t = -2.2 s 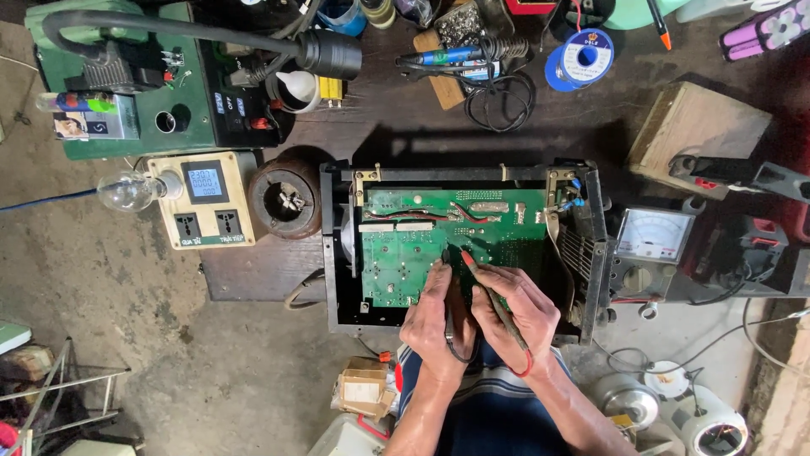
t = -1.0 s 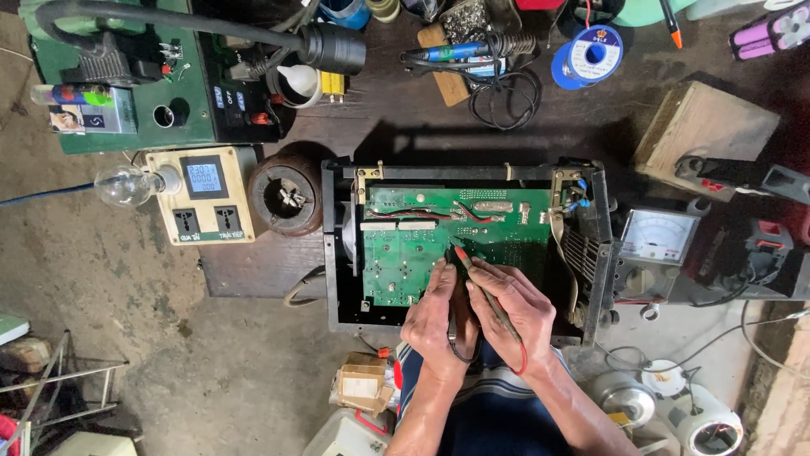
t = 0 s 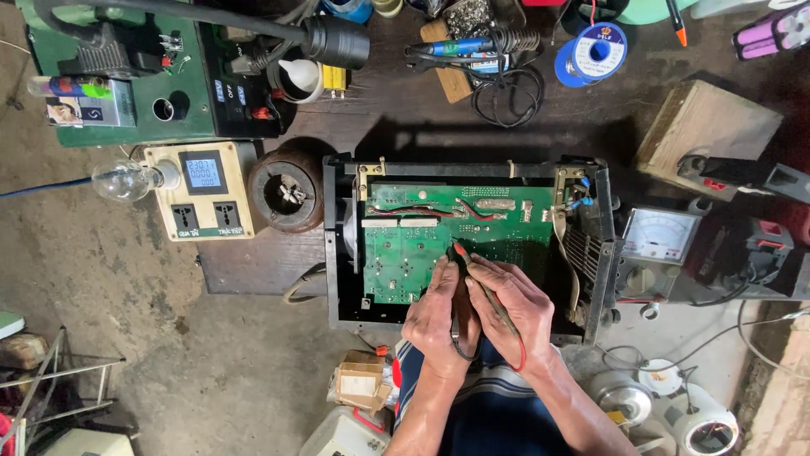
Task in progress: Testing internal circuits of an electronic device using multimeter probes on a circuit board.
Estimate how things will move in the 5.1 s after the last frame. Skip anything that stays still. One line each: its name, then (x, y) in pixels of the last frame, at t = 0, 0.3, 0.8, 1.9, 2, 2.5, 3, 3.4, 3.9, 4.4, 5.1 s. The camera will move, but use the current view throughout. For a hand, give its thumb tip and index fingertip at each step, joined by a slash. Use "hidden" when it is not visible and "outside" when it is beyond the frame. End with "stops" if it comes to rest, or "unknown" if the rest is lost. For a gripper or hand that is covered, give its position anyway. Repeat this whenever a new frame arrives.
red multimeter probe: (487, 293) (487, 291) (486, 291) (487, 292) (486, 291) (488, 292) (488, 293) (488, 294) (487, 297) (491, 323) (468, 342)
black multimeter probe: (454, 291) (454, 291) (454, 291) (454, 292) (455, 292) (456, 291) (457, 292) (455, 292) (453, 294) (446, 325) (403, 324)
left hand: (465, 287)/(455, 267) (466, 287)/(454, 267) (466, 289)/(454, 267) (468, 289)/(454, 267) (467, 288)/(455, 267) (467, 287)/(455, 267) (465, 281)/(450, 260) (460, 280)/(440, 258) (454, 284)/(440, 262) (455, 307)/(451, 296) (415, 313)/(414, 295)
right hand: (468, 285)/(470, 268) (469, 285)/(470, 265) (468, 285)/(470, 267) (469, 283)/(469, 267) (468, 284)/(470, 268) (468, 283)/(470, 270) (471, 279)/(467, 273) (471, 279)/(467, 273) (471, 280)/(467, 277) (472, 308)/(477, 303) (453, 324)/(448, 317)

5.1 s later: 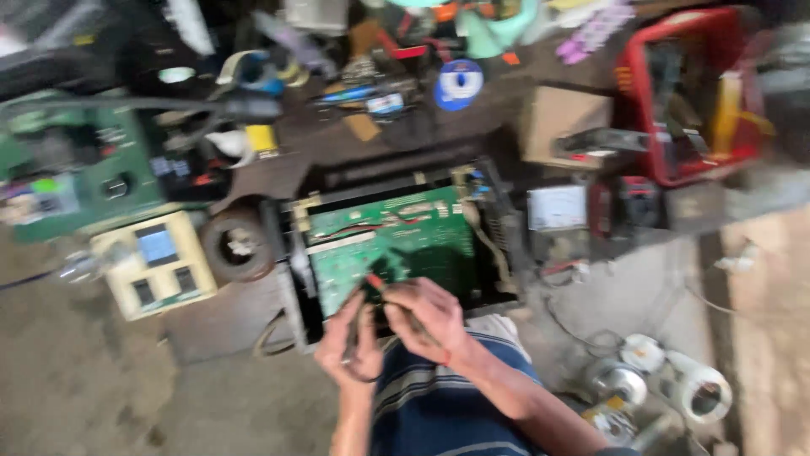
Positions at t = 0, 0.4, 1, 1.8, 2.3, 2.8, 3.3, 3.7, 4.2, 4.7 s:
red multimeter probe: (408, 314) (398, 307) (398, 292) stops
black multimeter probe: (356, 322) (350, 315) (354, 294) (357, 293) (359, 294) (360, 294) (361, 292) (357, 294) (347, 287) (346, 265)
left hand: (364, 309)/(360, 294) (358, 305)/(354, 290) (365, 285)/(356, 268) (368, 276)/(358, 260) (368, 281)/(362, 267) (370, 276)/(363, 261) (371, 276)/(365, 261) (368, 275)/(363, 262) (363, 275)/(357, 265) (366, 254)/(364, 251)
right hand: (392, 302)/(386, 298) (381, 299)/(381, 294) (382, 283)/(380, 273) stops

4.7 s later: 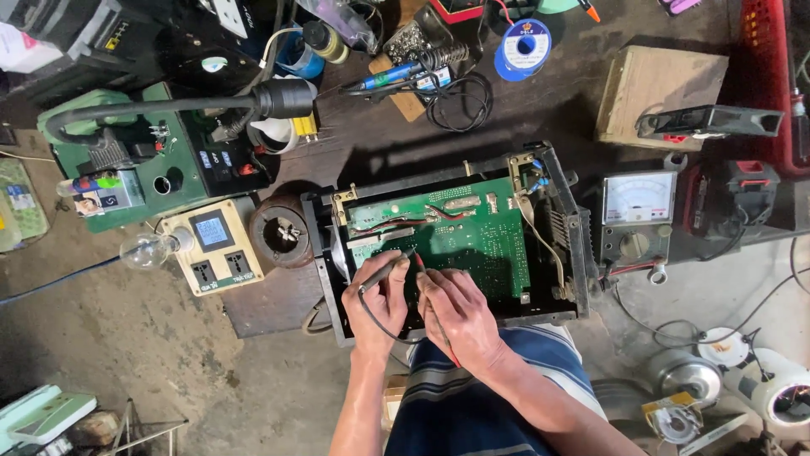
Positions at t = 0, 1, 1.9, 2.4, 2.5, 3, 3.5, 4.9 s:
black multimeter probe: (383, 270) (391, 267) (370, 310) (380, 309) (382, 309) (388, 305) stops
left hand: (404, 259)/(402, 255) (414, 255)/(411, 250) (384, 295)/(383, 283) (393, 294)/(389, 282) (396, 293)/(393, 281) (400, 287)/(399, 275) (402, 286)/(403, 273) (393, 296)/(397, 280)

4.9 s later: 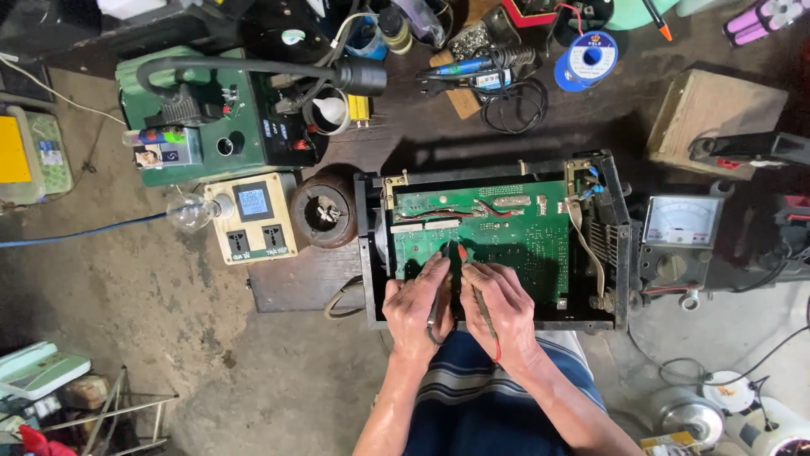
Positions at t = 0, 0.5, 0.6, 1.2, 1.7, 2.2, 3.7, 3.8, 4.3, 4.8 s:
red multimeter probe: (477, 295) (467, 297) (467, 297) (466, 297) stops
black multimeter probe: (438, 289) (428, 289) (428, 289) (424, 287) (427, 288) (427, 286) (418, 282) stops
left hand: (442, 278)/(449, 263) (434, 273)/(435, 259) stops
right hand: (464, 278)/(461, 271) (452, 280)/(447, 269) (451, 279)/(446, 268) (453, 277)/(448, 266) (453, 277)/(449, 268) (453, 276)/(450, 266) (449, 281)/(445, 263) stops

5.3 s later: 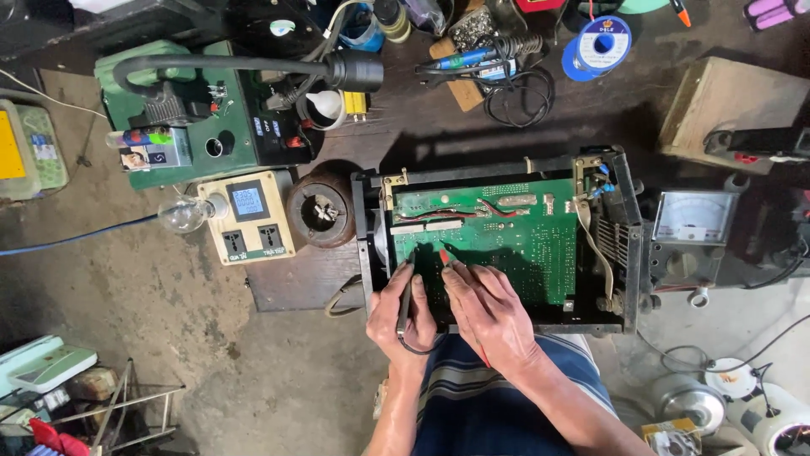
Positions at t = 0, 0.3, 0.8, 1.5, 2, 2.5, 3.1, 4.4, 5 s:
red multimeter probe: (463, 301) (441, 307) (439, 303) stops
right hand: (450, 287)/(442, 270) (431, 293)/(427, 275) (433, 290)/(427, 272) (432, 290)/(426, 271) (437, 290)/(427, 270) (439, 293)/(426, 268) (440, 292)/(426, 268) stops

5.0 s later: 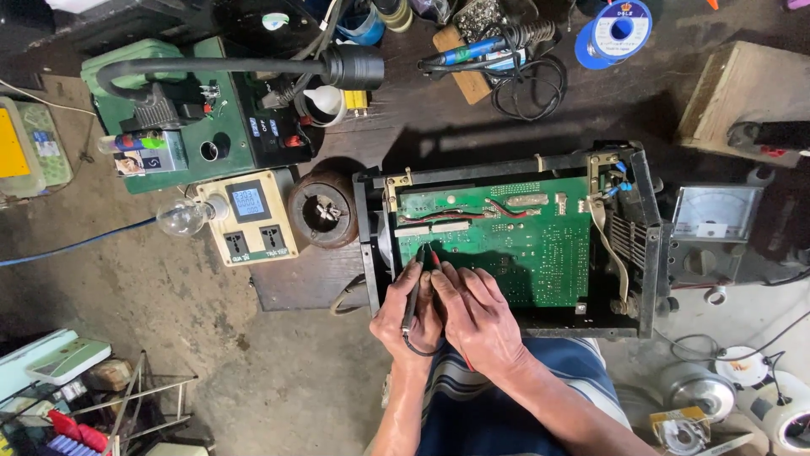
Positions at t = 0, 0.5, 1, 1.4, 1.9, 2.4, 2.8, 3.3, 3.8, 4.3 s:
red multimeter probe: (449, 305) (449, 304) (449, 304) (447, 306) (444, 314) (435, 317) (429, 314) (427, 311) stops
black multimeter probe: (413, 294) (413, 294) (411, 294) (411, 294) (410, 299) (393, 315) (393, 306) (396, 302) stops
left hand: (424, 278)/(416, 267) (425, 278)/(418, 268) (422, 277)/(417, 267) (420, 278)/(417, 267) (420, 279)/(417, 270) (399, 293)/(399, 288) (401, 289)/(396, 281) (405, 284)/(399, 279) stops
right hand: (443, 292)/(438, 272) (441, 291)/(438, 272) (443, 291)/(436, 272) (442, 291)/(435, 273) (436, 296)/(429, 280) (418, 299)/(415, 287) (417, 297)/(413, 283) stops

